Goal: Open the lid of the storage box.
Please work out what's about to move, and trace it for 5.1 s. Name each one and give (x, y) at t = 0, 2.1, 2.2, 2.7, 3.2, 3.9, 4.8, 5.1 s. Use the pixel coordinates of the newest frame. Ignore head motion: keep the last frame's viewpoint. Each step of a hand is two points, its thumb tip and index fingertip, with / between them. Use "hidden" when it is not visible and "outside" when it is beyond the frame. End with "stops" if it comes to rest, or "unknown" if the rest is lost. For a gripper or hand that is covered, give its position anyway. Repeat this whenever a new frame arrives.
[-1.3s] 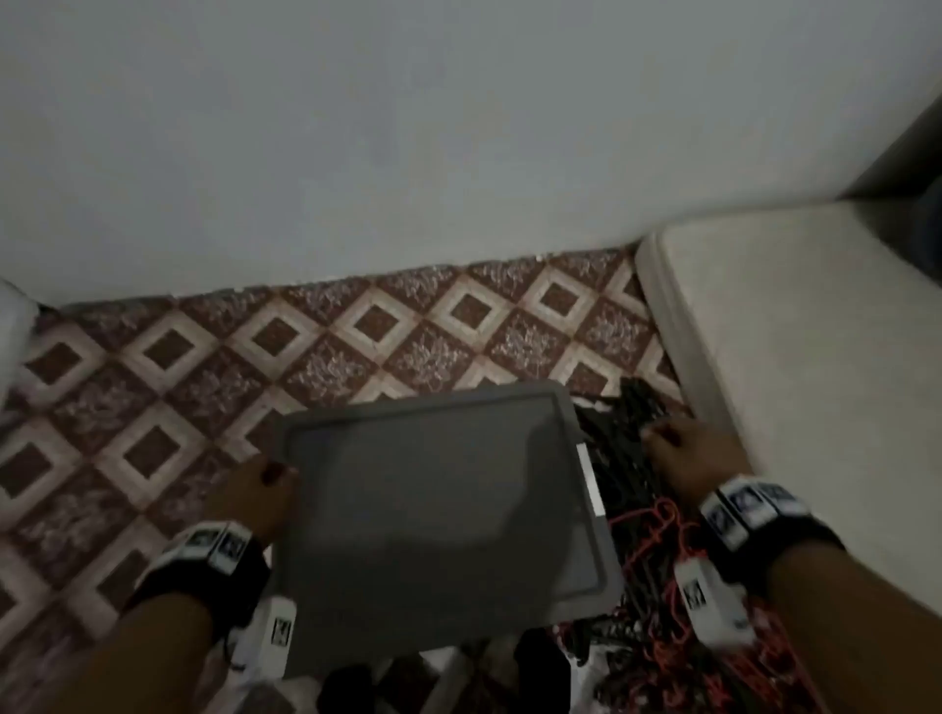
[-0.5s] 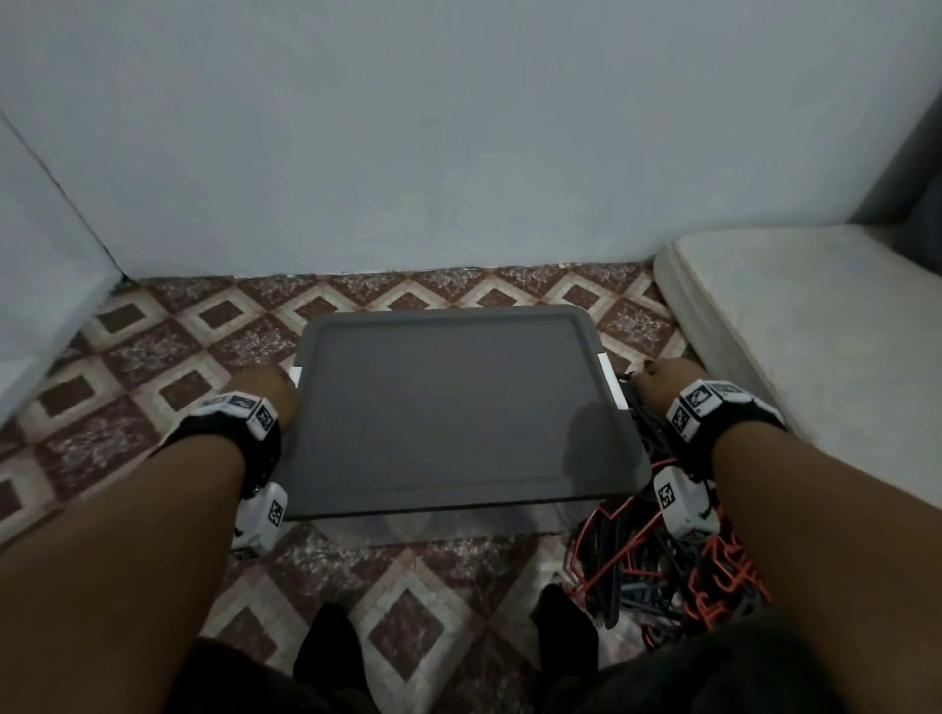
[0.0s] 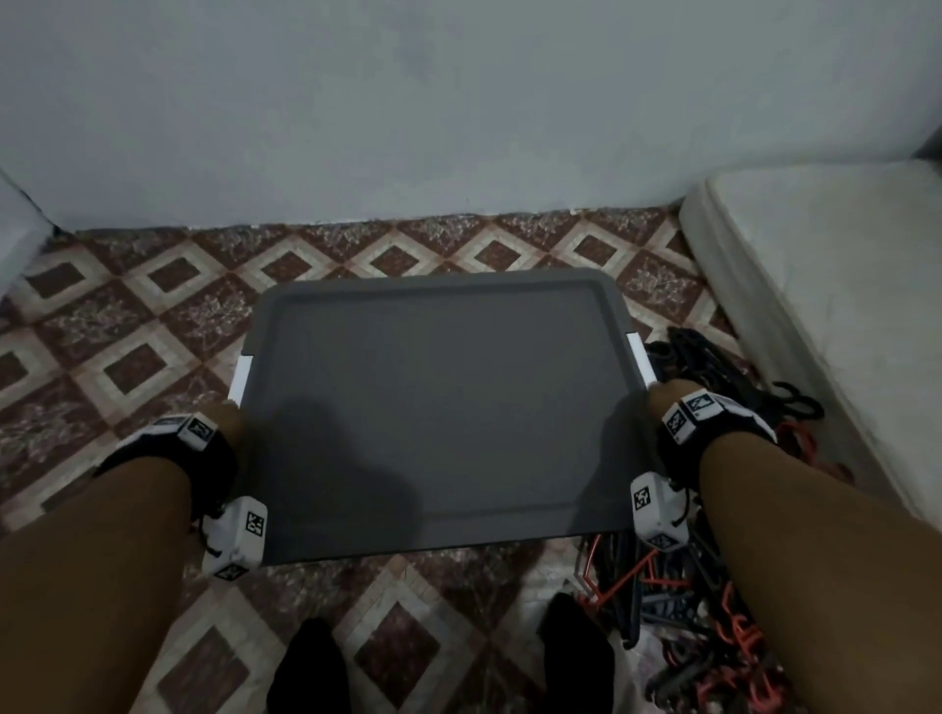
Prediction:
gray storage box lid: (445, 408) (447, 386) (448, 362) (447, 220) (434, 240) (433, 265) (654, 300) (654, 300)
left hand: (235, 457)/(225, 417) (218, 438)/(187, 431) (210, 388)/(168, 399) (136, 201)/(152, 192) (229, 214)/(233, 211) (269, 255)/(262, 254) (250, 290)/(217, 251) (365, 395)/(343, 369)
right hand: (663, 421)/(657, 399) (679, 412)/(695, 412) (706, 356)/(705, 356) (731, 130)/(730, 194) (616, 180)/(633, 221) (571, 230)/(598, 258) (677, 236)/(684, 262) (865, 365)/(861, 393)

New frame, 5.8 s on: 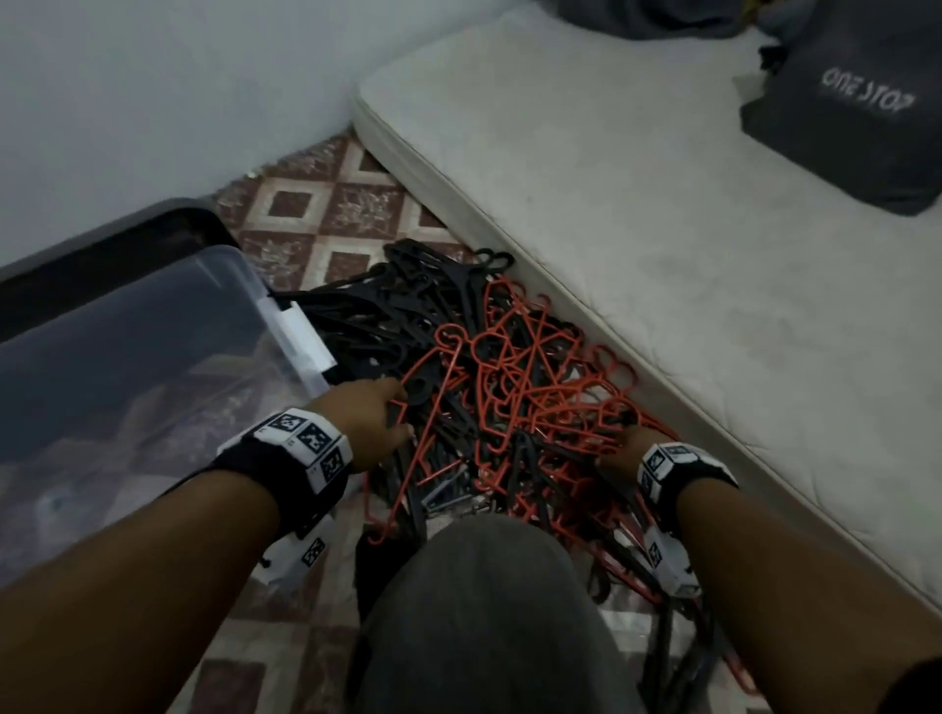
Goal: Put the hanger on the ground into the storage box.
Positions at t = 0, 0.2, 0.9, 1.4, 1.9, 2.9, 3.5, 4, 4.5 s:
bunch of red and black hangers: (523, 442) (523, 442) (557, 429) (565, 436) (577, 434) (557, 424) (625, 347) (642, 102) outside
left hand: (413, 424)/(403, 395) (460, 427)/(450, 401) (475, 450)/(460, 439) (518, 481)/(522, 465) (529, 453)/(533, 420) (501, 474)/(497, 448) (507, 356)/(516, 334) (429, 193)/(370, 114) (454, 71)/outside
right hand: (590, 459)/(608, 445) (611, 475)/(642, 457) (617, 468)/(665, 449) (623, 483)/(652, 481) (633, 474)/(640, 454) (589, 449)/(593, 436) (667, 372)/(663, 346) (673, 164)/(722, 108) outside

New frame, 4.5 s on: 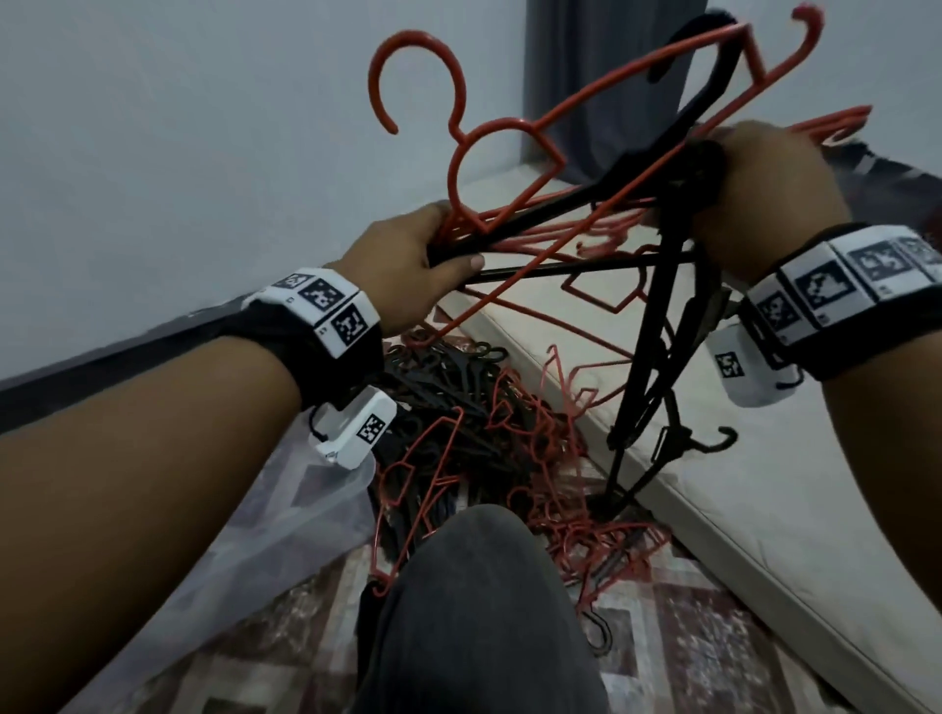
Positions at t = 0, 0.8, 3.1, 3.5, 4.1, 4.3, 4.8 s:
bunch of red and black hangers: (581, 213) (526, 318) hidden hidden hidden hidden (100, 499)
left hand: (479, 256)/(469, 218) (453, 322)/(452, 294) unknown
right hand: (684, 200)/(686, 185) (600, 362)/(602, 332) unknown

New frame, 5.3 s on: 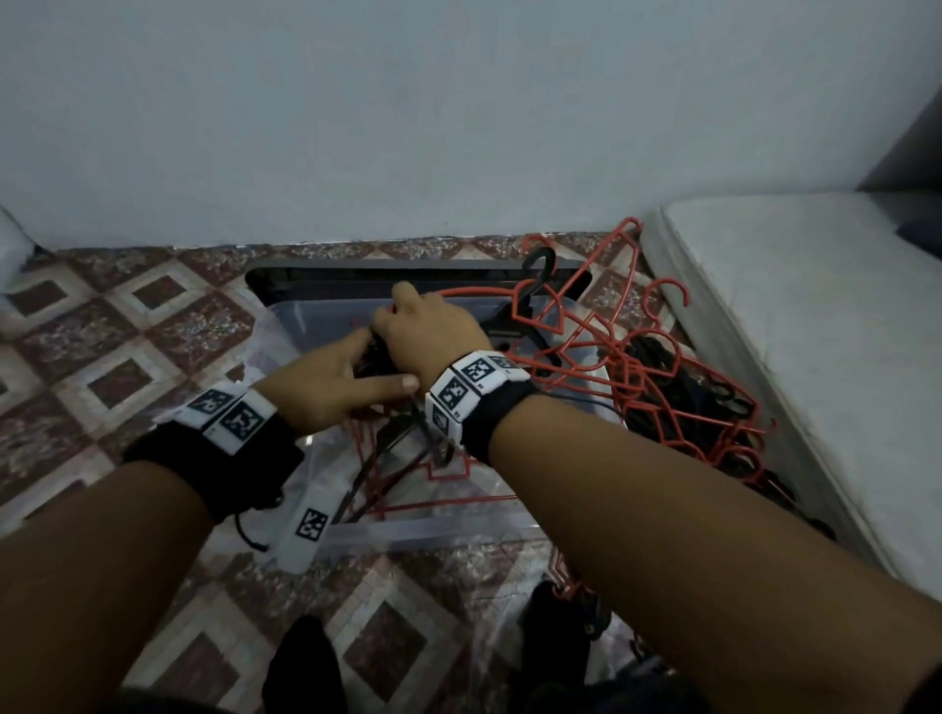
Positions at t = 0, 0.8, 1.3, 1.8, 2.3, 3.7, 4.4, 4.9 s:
bunch of red and black hangers: (427, 420) (424, 435) (429, 479) (541, 479) stops
red plastic hanger: (611, 302) (634, 384) (634, 384) (634, 384) (640, 373) (653, 352) (645, 342) (713, 333)
red plastic hanger: hidden (557, 406) (567, 406) (567, 406) (595, 428) (656, 423) (654, 404) (639, 392)
left hand: (418, 379)/(418, 331) (382, 369)/(377, 374) (405, 465)/(404, 470) (383, 433)/(375, 403) (588, 433)/(580, 409) (638, 414)/(651, 418) (647, 393)/(633, 393) (613, 351)/(592, 351)
right hand: (398, 339)/(391, 321) (385, 453)/(355, 426) (421, 433)/(413, 432) (643, 439)/(655, 419) (653, 444)/(636, 420) (686, 398)/(654, 383) (677, 383)/(666, 377) (720, 372)/(717, 365)

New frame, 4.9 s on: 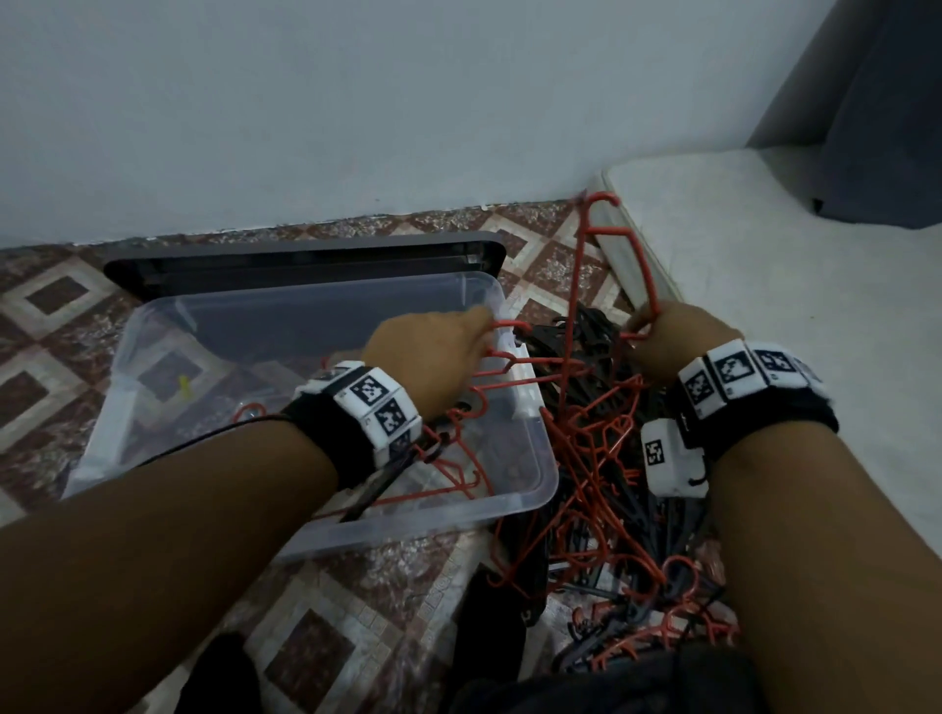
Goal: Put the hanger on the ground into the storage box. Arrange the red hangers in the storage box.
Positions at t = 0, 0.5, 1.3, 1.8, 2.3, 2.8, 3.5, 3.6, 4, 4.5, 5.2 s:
bunch of red and black hangers: (419, 468) (419, 468) (419, 468) (419, 468) (419, 468) (391, 437) (303, 406) (308, 413) (328, 434) (271, 380) (271, 380)
red plastic hanger: (606, 302) (599, 420) (599, 420) hidden hidden hidden hidden hidden hidden hidden hidden
red plastic hanger: (478, 380) (333, 417) (287, 418) (268, 398) (373, 388) (403, 357) (416, 354) (416, 357) (421, 361) (401, 359) (360, 364)
red plastic hanger: hidden hidden hidden hidden hidden hidden (335, 400) (333, 405) (330, 426) (336, 391) (326, 433)
left hand: (493, 330)/(475, 331) (270, 366)/(254, 383) (279, 363)/(277, 379) (321, 326)/(321, 328) (331, 441)/(309, 442) (381, 433)/(384, 433) (360, 329)/(376, 329) (349, 339)/(365, 341) (330, 374)/(339, 372) (376, 295)/(388, 297) (317, 385)/(301, 392)
right hand: (628, 343)/(625, 336) (714, 378)/(813, 361) (672, 438)/(691, 412) (370, 326)/(370, 275) (391, 317)/(383, 309) (463, 287)/(444, 280) (441, 315)/(421, 302) (449, 312)/(428, 300) (456, 312)/(435, 302) (416, 299)/(403, 295) (413, 317)/(394, 303)

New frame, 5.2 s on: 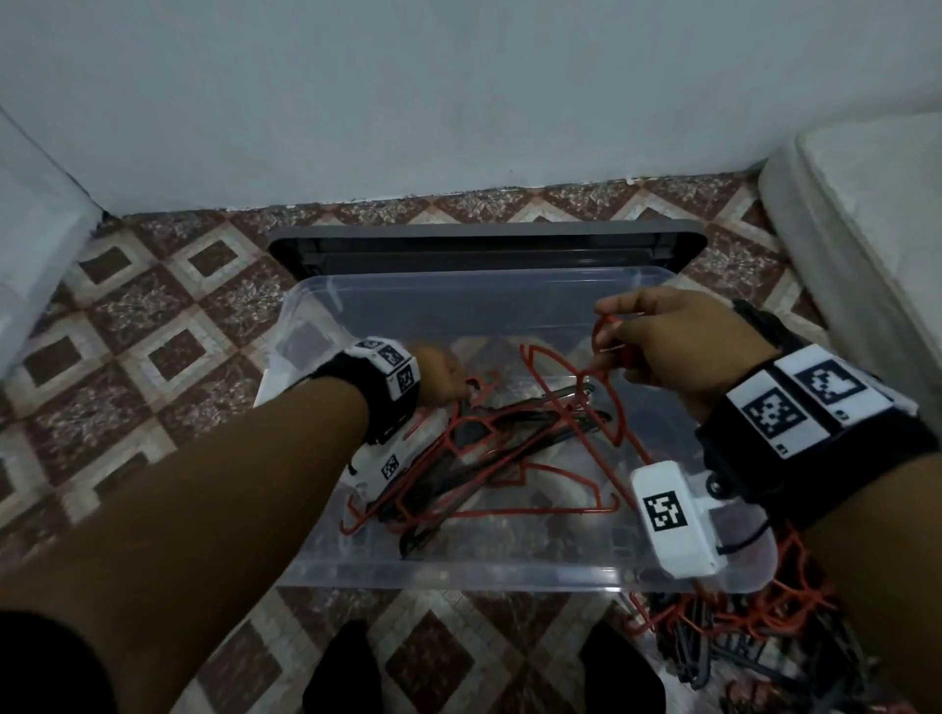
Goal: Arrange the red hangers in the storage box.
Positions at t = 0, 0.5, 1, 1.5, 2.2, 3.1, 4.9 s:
red plastic hanger: (596, 415) (620, 423) (594, 417) (592, 429) (567, 430) (545, 435) (557, 480)
red plastic hanger: (471, 442) (476, 445) (476, 445) (486, 416) (545, 439) (540, 438) (545, 478)
red plastic hanger: (417, 399) (417, 399) (417, 399) (417, 399) (417, 399) (411, 414) (549, 494)
left hand: (470, 390)/(450, 394) (425, 457)/(426, 445) (430, 462)/(429, 441) (465, 417)/(457, 416) (556, 429)/(559, 421) (389, 422)/(393, 402) (463, 421)/(458, 420)
right hand: (613, 333)/(592, 314) (639, 320)/(620, 300) (647, 305)/(636, 280) (645, 318)/(634, 299) (613, 302)/(615, 303) (609, 322)/(589, 317) (622, 354)/(624, 326)

